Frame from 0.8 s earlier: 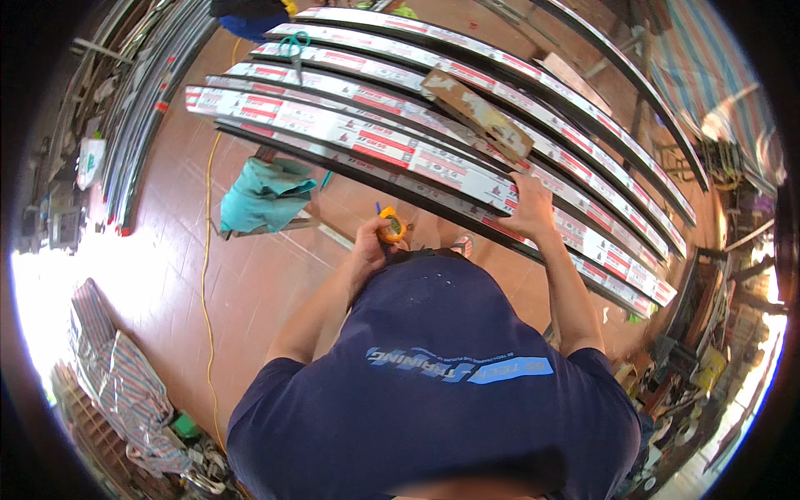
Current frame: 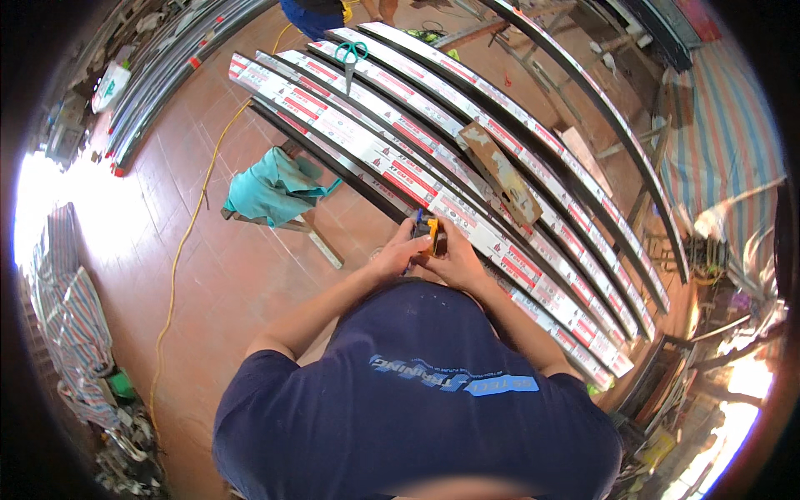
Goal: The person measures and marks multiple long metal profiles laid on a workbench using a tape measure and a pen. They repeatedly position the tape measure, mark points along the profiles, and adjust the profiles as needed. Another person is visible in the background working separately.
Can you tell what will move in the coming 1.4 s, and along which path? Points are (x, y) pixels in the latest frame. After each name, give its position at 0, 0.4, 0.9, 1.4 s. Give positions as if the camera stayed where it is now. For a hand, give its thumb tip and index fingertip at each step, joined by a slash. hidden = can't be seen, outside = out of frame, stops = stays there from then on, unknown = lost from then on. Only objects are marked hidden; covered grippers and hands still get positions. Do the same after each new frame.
yellow tape measure: (432, 235) (460, 184) (443, 126) (424, 124)
blue pen: (416, 226) (393, 214) (406, 135) (413, 103)
left hand: (429, 236)/(429, 222) (397, 216)/(406, 226) (405, 140)/(407, 134) (411, 109)/(405, 97)
right hand: (414, 258)/(430, 215) (437, 195)/(452, 173) (437, 150)/(454, 120) (486, 296)/(491, 297)

